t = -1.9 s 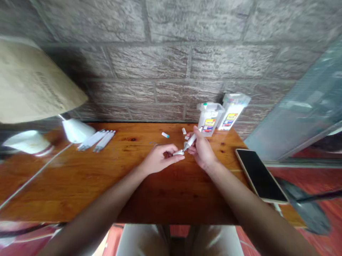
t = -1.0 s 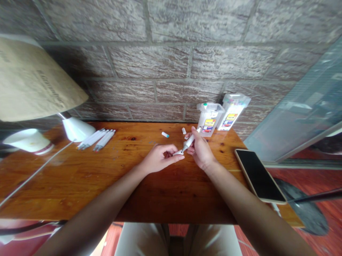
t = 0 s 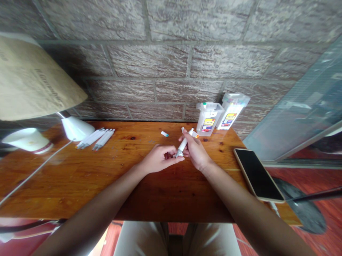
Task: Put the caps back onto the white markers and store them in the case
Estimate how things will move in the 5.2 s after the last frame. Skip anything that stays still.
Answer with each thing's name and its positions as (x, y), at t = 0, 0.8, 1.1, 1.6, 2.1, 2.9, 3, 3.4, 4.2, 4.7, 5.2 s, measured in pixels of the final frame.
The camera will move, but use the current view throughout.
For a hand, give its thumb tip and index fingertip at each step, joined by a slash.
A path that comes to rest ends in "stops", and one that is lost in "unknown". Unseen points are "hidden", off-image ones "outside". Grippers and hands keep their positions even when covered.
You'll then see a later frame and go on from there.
white marker: (184, 144) (183, 144) (185, 142) (189, 141) (191, 143) (192, 142) (195, 136) (205, 129) (208, 130) (195, 136) (206, 132)
white marker cap: (180, 154) (179, 155) (178, 154) (178, 153) (178, 153) (177, 149) (175, 145) (176, 145) (176, 145) (174, 145) (172, 143)
left hand: (183, 159)/(175, 161) (182, 159)/(174, 161) (182, 158)/(176, 160) (182, 158)/(177, 159) (181, 158)/(177, 157) (178, 152)/(174, 157) (176, 149)/(173, 155) (178, 150)/(175, 150) (177, 150)/(176, 148) (176, 149)/(176, 148) (175, 147)/(173, 144)
right hand: (183, 129)/(180, 141) (180, 130)/(179, 142) (184, 128)/(183, 139) (187, 127)/(187, 139) (184, 128)/(190, 140) (194, 121)/(187, 140) (200, 118)/(186, 134) (188, 127)/(189, 135) (191, 124)/(190, 130) (179, 136)/(179, 143) (189, 127)/(187, 132)

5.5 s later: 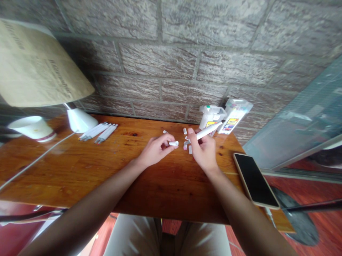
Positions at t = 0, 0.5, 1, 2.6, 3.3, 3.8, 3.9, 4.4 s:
white marker: (206, 132) (198, 136) (203, 133) (196, 134) (203, 134) (198, 137) (197, 138) (196, 138)
right hand: (189, 131)/(188, 141) (182, 136)/(181, 143) (186, 132)/(186, 141) (186, 133)/(184, 139) (194, 128)/(190, 126) (188, 132)/(182, 137) (186, 133)/(181, 138) (183, 135)/(180, 140)

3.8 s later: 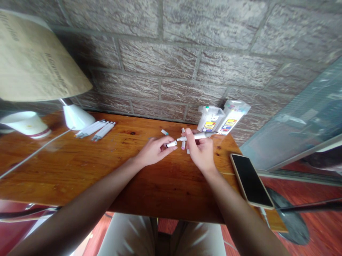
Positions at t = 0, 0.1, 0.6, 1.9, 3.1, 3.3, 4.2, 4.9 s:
white marker: (197, 137) (195, 137) (194, 138) (197, 136) (185, 141) (184, 142) (181, 145) (182, 144)
left hand: (176, 148)/(174, 145) (176, 148)/(175, 145) (175, 146)/(175, 145) (176, 148)/(175, 145) (177, 152)/(174, 149) (177, 154)/(173, 152) (176, 157)/(172, 156) (176, 157)/(171, 157)
right hand: (186, 131)/(181, 136) (185, 132)/(180, 137) (182, 134)/(178, 140) (188, 129)/(181, 137) (175, 139)/(174, 146) (173, 142)/(173, 149) (171, 147)/(177, 156) (170, 147)/(177, 156)

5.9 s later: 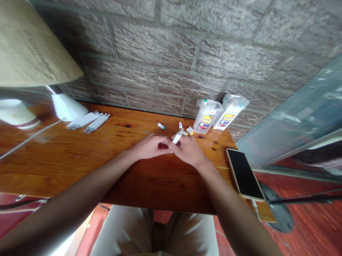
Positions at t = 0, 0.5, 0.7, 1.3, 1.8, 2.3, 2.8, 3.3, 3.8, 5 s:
right hand: (168, 141)/(172, 149) (166, 141)/(173, 150) (166, 141)/(173, 150) (167, 141)/(170, 149) (164, 142)/(171, 151) (164, 141)/(172, 151) (164, 145)/(167, 149) (165, 146)/(165, 149) stops

